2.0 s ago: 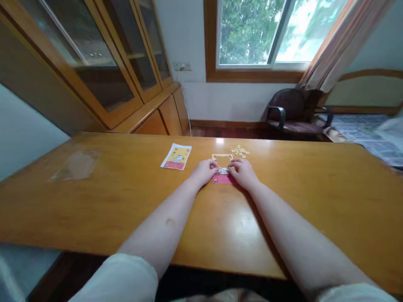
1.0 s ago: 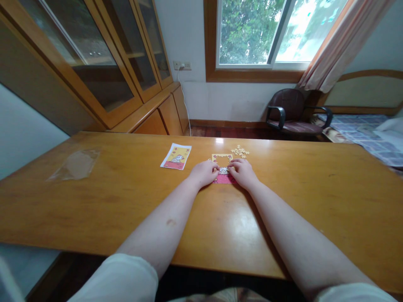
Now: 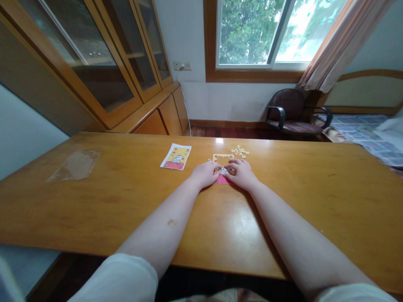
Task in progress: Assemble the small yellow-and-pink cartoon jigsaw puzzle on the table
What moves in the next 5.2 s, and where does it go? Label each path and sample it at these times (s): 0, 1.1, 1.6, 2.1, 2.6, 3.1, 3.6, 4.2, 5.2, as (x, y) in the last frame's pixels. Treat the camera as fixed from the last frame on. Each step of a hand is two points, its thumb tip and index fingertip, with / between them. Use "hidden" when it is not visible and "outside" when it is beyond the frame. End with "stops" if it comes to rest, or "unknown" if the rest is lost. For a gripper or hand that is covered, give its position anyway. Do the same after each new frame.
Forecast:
left hand: (220, 173)/(222, 170) (218, 172)/(220, 172) (220, 173)/(223, 170) (221, 174)/(224, 171) (223, 174)/(224, 172) (223, 174)/(224, 171) (223, 174)/(225, 170) (211, 165)/(212, 163) (206, 165)/(207, 165)
right hand: (224, 174)/(224, 169) (222, 175)/(228, 160) (222, 175)/(228, 160) (222, 175)/(229, 160) (225, 171)/(227, 163) (225, 172)/(224, 167) stops

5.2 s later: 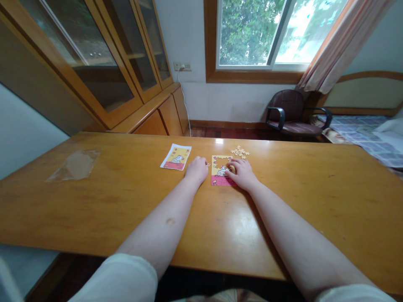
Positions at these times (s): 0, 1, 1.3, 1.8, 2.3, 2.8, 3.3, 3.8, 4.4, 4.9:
small yellow puzzle piece: (207, 164) (208, 165) (207, 164) (221, 169) hidden hidden hidden hidden hidden hidden
left hand: (206, 165)/(206, 165) (206, 166)/(206, 165) (207, 165)/(208, 166) (222, 176)/(222, 173) (223, 176)/(220, 170) stops

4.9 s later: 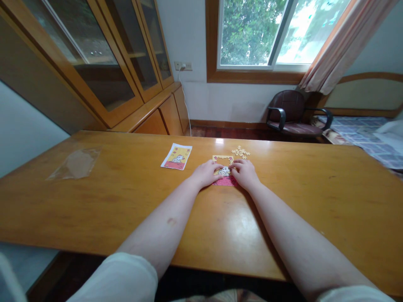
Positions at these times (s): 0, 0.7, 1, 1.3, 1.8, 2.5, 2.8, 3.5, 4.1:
bunch of loose yellow puzzle pieces: (241, 153) (241, 153) (241, 153) (241, 153) (241, 153) (241, 153) (241, 153) (244, 157) (247, 161)
left hand: (223, 177)/(223, 168) (223, 177)/(223, 168) (223, 177)/(223, 168) (221, 173)/(221, 166) (219, 171)/(218, 165) stops
right hand: (233, 168)/(229, 169) (233, 169)/(229, 168) (234, 168)/(230, 169) (240, 166)/(237, 163) (237, 164)/(243, 157) (242, 164)/(243, 159) (242, 163)/(246, 157) (230, 155)/(230, 148) (250, 162)/(248, 154)

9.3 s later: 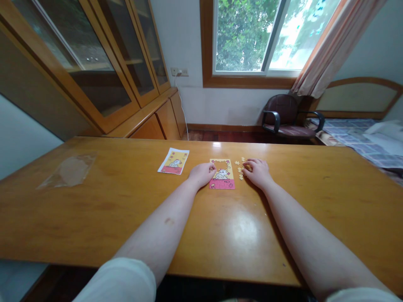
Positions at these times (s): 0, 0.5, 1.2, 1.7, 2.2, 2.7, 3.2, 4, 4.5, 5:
right hand: (244, 169)/(243, 166) (257, 166)/(251, 167) (252, 167)/(247, 167) (243, 172)/(242, 174) (240, 178)/(240, 176) (235, 178)/(237, 180) (234, 179)/(235, 181) (229, 189)/(230, 186) (229, 185)/(231, 184) (229, 184)/(228, 184)

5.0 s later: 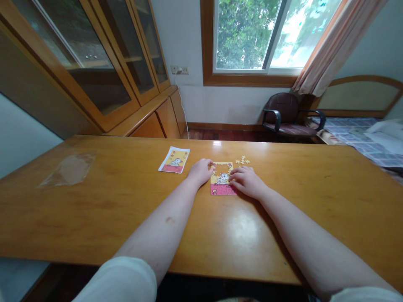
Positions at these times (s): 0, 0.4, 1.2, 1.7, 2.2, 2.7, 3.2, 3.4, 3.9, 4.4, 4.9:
left hand: (213, 168)/(213, 166) (224, 178)/(226, 176) (221, 179)/(222, 177) (218, 176)/(217, 176) (216, 175)/(216, 174) (215, 174)/(218, 177) (212, 171)/(216, 170) (211, 169)/(214, 167) (215, 170)/(216, 166) (220, 174)/(216, 164) (221, 177)/(216, 165)
right hand: (230, 183)/(229, 183) (232, 179)/(230, 179) (232, 179)/(231, 179) (232, 179)/(231, 179) (232, 179)/(231, 179) (232, 179)/(231, 179) (232, 179)/(231, 179) (232, 179)/(231, 179) (247, 164)/(246, 166) (255, 161)/(251, 167) (254, 163)/(253, 172)

